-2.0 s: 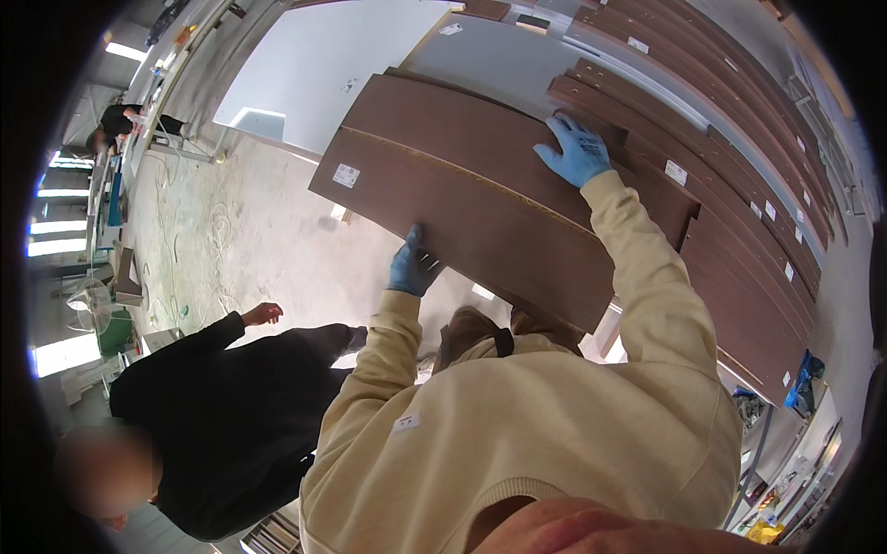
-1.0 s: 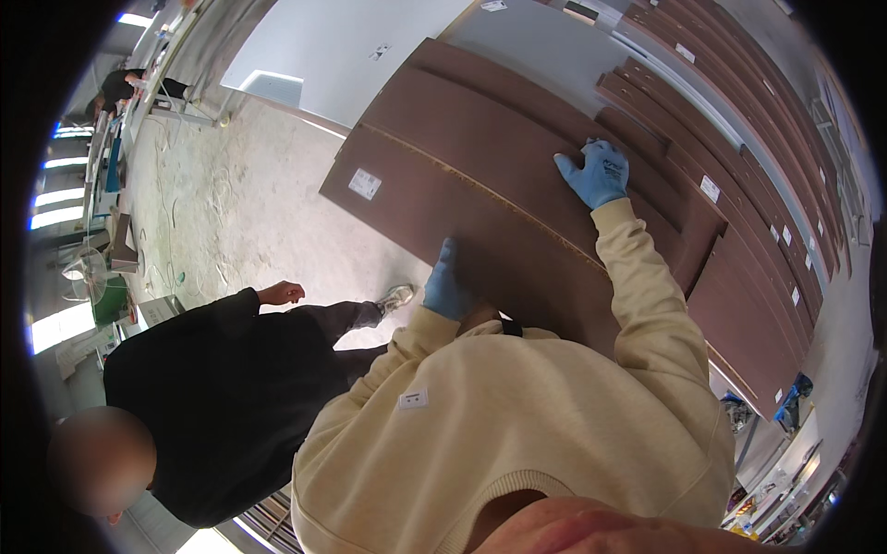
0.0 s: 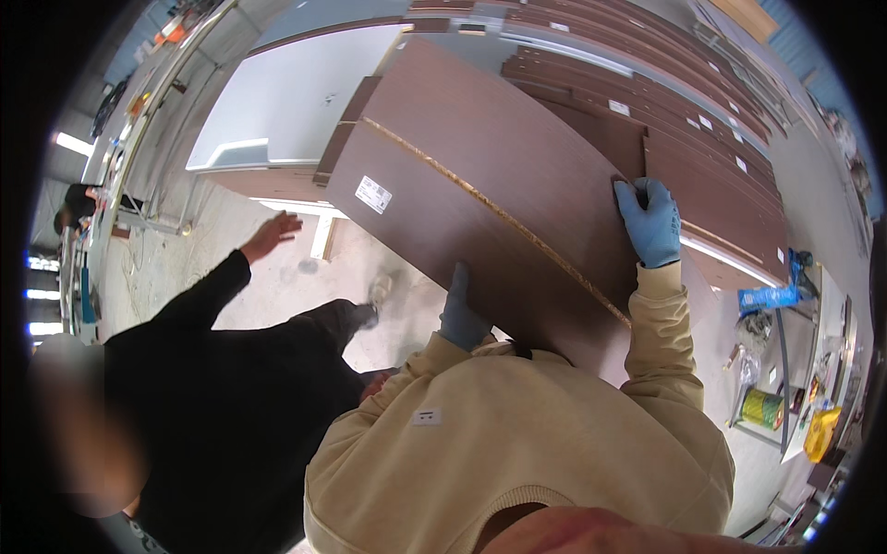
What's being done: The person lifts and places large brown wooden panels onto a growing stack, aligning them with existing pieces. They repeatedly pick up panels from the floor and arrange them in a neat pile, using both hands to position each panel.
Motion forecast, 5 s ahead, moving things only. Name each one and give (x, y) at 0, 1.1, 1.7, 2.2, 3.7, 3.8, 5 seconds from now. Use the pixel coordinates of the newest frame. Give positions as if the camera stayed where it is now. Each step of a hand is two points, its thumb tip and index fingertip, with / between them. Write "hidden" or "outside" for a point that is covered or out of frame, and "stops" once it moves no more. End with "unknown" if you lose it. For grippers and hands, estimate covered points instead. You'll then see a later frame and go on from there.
large brown grooved panel: (506, 219) (616, 216) (538, 138) (417, 143) (422, 96) (422, 96) (423, 109)
left hand: (459, 267)/(492, 258) (581, 278)/(594, 267) (469, 135)/(475, 132) (366, 112)/(368, 118) (380, 77)/(381, 76) (381, 78)/(382, 76) (373, 84)/(372, 80)
right hand: (619, 184)/(633, 190) (724, 245)/(727, 243) (628, 136)/(636, 136) (474, 145)/(495, 145) (460, 114)/(484, 106) (460, 114)/(484, 106) (502, 55)/(513, 49)

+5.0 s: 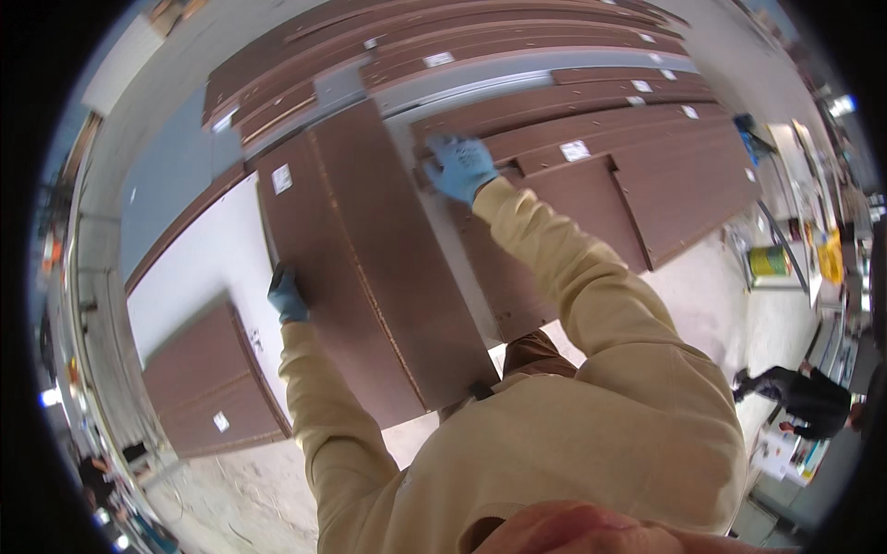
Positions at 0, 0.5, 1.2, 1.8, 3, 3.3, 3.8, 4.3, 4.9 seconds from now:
large brown grooved panel: (360, 256) (359, 257) (362, 253) (363, 252) (365, 257) (366, 265) (379, 279) (370, 259) (364, 246)
left hand: (289, 267)/(283, 260) (291, 274)/(282, 268) (291, 275)/(282, 268) (290, 277)/(281, 271) (298, 362)/(266, 382) (399, 405)/(403, 398) (393, 384)/(398, 374) (393, 385)/(399, 379) (398, 383)/(410, 385)
right hand: (427, 164)/(431, 143) (388, 117)/(377, 103) (380, 106)/(372, 100) (391, 98)/(379, 95) (382, 164)/(386, 134) (379, 173)/(381, 137) (370, 155)/(373, 121) stops

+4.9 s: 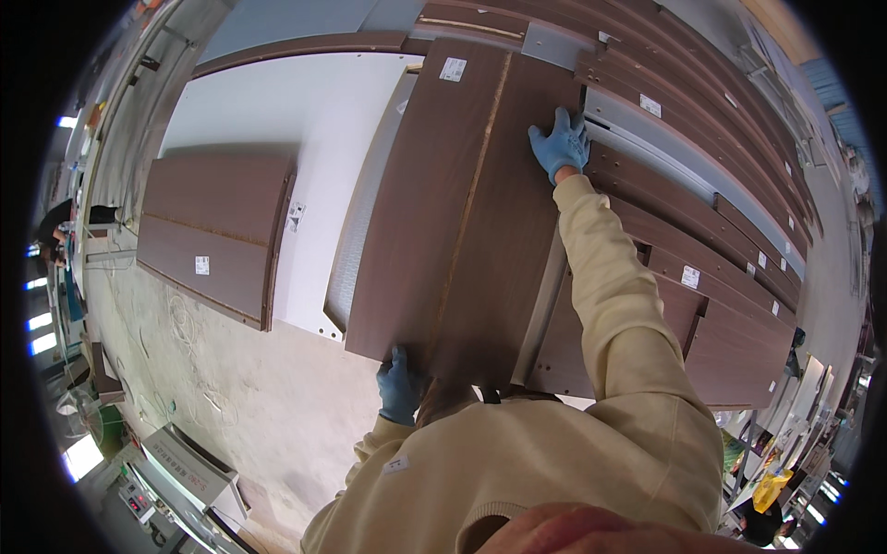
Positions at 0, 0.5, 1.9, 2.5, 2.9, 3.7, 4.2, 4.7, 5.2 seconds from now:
large brown grooved panel: (468, 208) (468, 204) (464, 215) (467, 214) (461, 232) (460, 213) (462, 214) (460, 210) (469, 209)
left hand: (403, 348)/(410, 355) (393, 341)/(408, 339) (385, 338)/(399, 340) (383, 337)/(397, 335) (382, 334)/(396, 335) (374, 321)/(386, 317) (378, 327)/(389, 324) (372, 320)/(386, 322) (434, 353)/(452, 363)
right hand: (532, 129)/(561, 108) (528, 158)/(551, 129) (446, 372)/(436, 332) (444, 370)/(437, 334) (454, 375)/(458, 343) (481, 371)/(508, 326) (480, 376)/(506, 326) (480, 374)/(500, 328) (545, 415)/(570, 390)

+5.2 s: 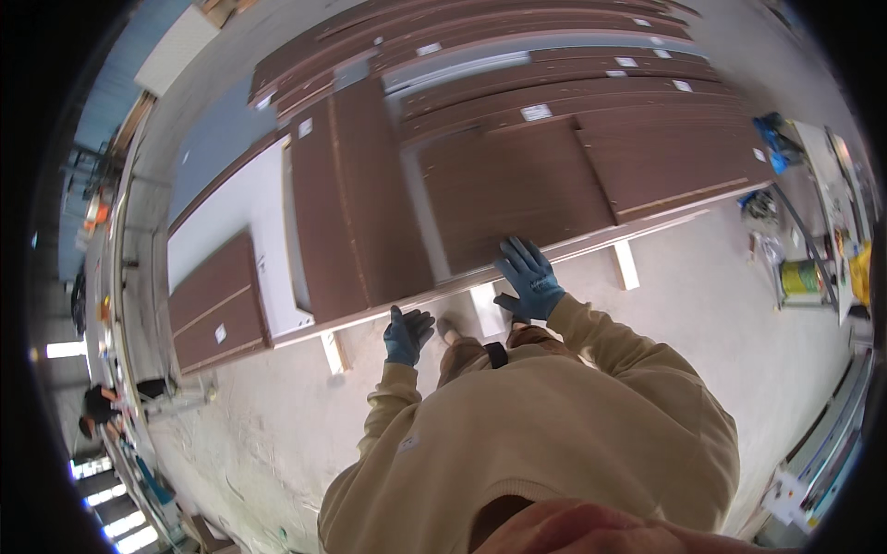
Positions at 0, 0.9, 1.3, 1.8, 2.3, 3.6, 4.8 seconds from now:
long brown wooden slat: hidden hidden hidden hidden hidden (696, 22) outside
left hand: (391, 306)/(417, 312) (552, 291)/(551, 293) (673, 281)/(666, 280) (722, 234)/(717, 232) (776, 202)/(773, 194) (749, 122)/(742, 115) (665, 29)/(657, 28)
right hand: (499, 299)/(498, 261) (622, 317)/(637, 298) (703, 311)/(710, 303) (728, 291)/(732, 287) (769, 292)/(770, 290) (750, 121)/(743, 118) (677, 32)/(669, 23)

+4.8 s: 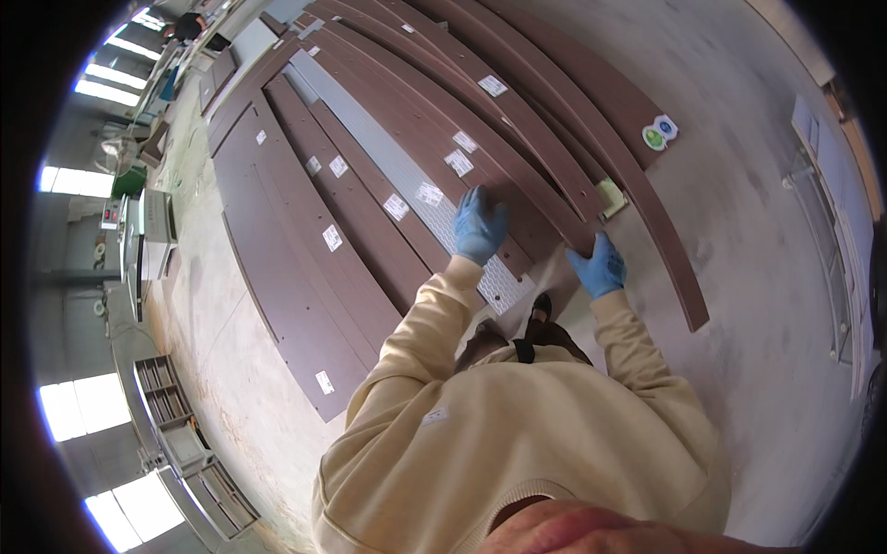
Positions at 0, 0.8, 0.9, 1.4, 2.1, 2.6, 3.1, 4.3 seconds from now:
long light grey plank: (385, 150) (385, 150) (385, 150) (385, 150) (385, 150) (410, 177) (410, 175) (393, 159)
narrow brown wooden strip: (399, 138) (399, 138) (399, 138) (399, 138) (404, 135) (435, 169) (437, 166) (415, 143)
long brown wooden slat: (478, 127) (482, 110) stops
left hand: (501, 207)/(487, 191) (536, 158)/(503, 141) (532, 160)/(501, 141) (481, 202)/(453, 178) (464, 188)/(446, 180) (447, 189)/(437, 185) (446, 191)/(437, 186) (420, 202)/(415, 197)
right hand: (569, 252)/(593, 235) (584, 249)/(609, 231) (588, 254)/(619, 234) (552, 273)/(546, 269) (538, 264)/(538, 266) (536, 275)/(537, 276) (524, 285)/(526, 284) (527, 268)/(526, 283)

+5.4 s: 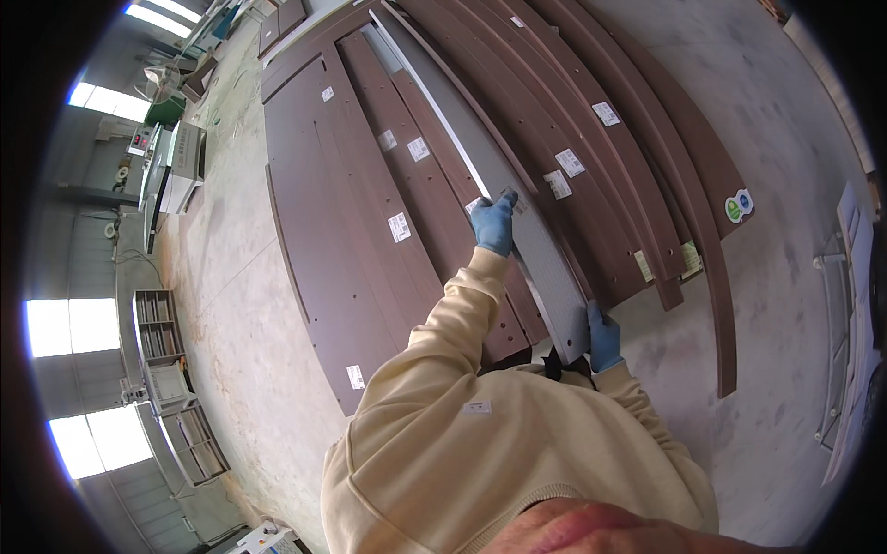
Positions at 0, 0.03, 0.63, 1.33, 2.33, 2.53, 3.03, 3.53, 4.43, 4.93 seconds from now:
long light grey plank: (481, 155) (481, 155) (431, 164) (341, 216) (338, 224) stops
narrow brown wooden strip: (506, 145) (506, 145) (515, 150) (515, 150) (492, 152) (495, 153) (497, 158) (514, 197) (523, 199) (502, 169)
left hand: (512, 193)/(508, 198) (512, 193)/(508, 198) (454, 201)/(453, 201) (360, 260)/(367, 260) (455, 243)/(442, 222) (505, 238)/(491, 206) (534, 234)/(517, 198) (532, 211)/(512, 175) unknown
right hand: (593, 304)/(584, 317) (590, 303)/(584, 317) (553, 311)/(551, 322) (439, 360)/(455, 358) (552, 293)/(561, 265) (555, 295)/(560, 268) (568, 327)/(573, 304) (583, 349)/(588, 348) (583, 336)/(581, 324) (580, 333)/(579, 321)

